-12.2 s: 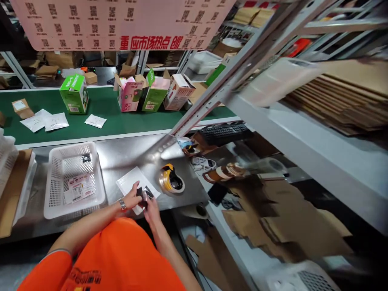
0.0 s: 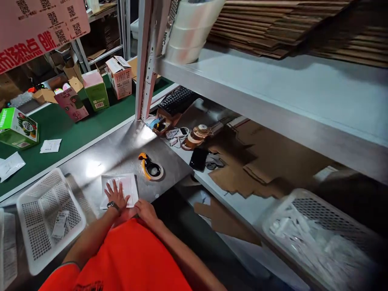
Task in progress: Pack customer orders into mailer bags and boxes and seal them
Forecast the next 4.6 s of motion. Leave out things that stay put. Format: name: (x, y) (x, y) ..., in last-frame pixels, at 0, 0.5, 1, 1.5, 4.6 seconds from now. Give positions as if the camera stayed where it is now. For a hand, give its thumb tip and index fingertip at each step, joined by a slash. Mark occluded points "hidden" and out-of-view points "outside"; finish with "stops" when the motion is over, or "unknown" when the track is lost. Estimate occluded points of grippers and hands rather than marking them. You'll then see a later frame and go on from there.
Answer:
white padded mailer bag: (120, 191) (124, 190) (119, 191) (120, 193) (116, 182)
thin white adhesive liner strip: (134, 207) (145, 195) hidden hidden hidden
left hand: (129, 196)/(121, 183) (133, 205)/(126, 183) (127, 208)/(125, 181) (127, 206)/(126, 182) unknown
right hand: (137, 207)/(135, 211) (147, 194)/(149, 198) unknown

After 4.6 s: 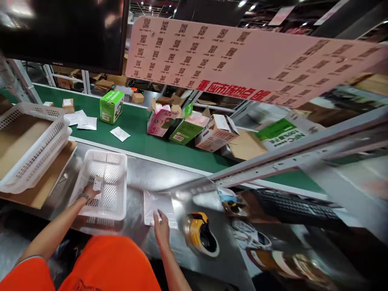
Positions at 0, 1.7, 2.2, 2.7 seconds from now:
white shipping label: hidden (172, 238) (167, 236) (208, 276)
right hand: (154, 210)/(154, 209) (182, 248)/(174, 246) unknown

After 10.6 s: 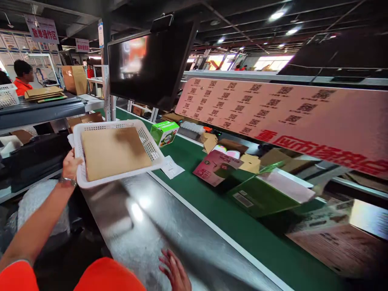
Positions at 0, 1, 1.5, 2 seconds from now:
white plastic basket of colorful items: (116, 151) (126, 213) (119, 185) (118, 184)
flat brown cardboard box: (115, 151) (138, 215) (146, 233) (157, 258)
left hand: (82, 159)/(79, 149) (108, 214)/(106, 212) (105, 191)/(104, 188) (151, 216)/(147, 206)
right hand: (172, 255)/(167, 249) (154, 219)/(159, 223) unknown

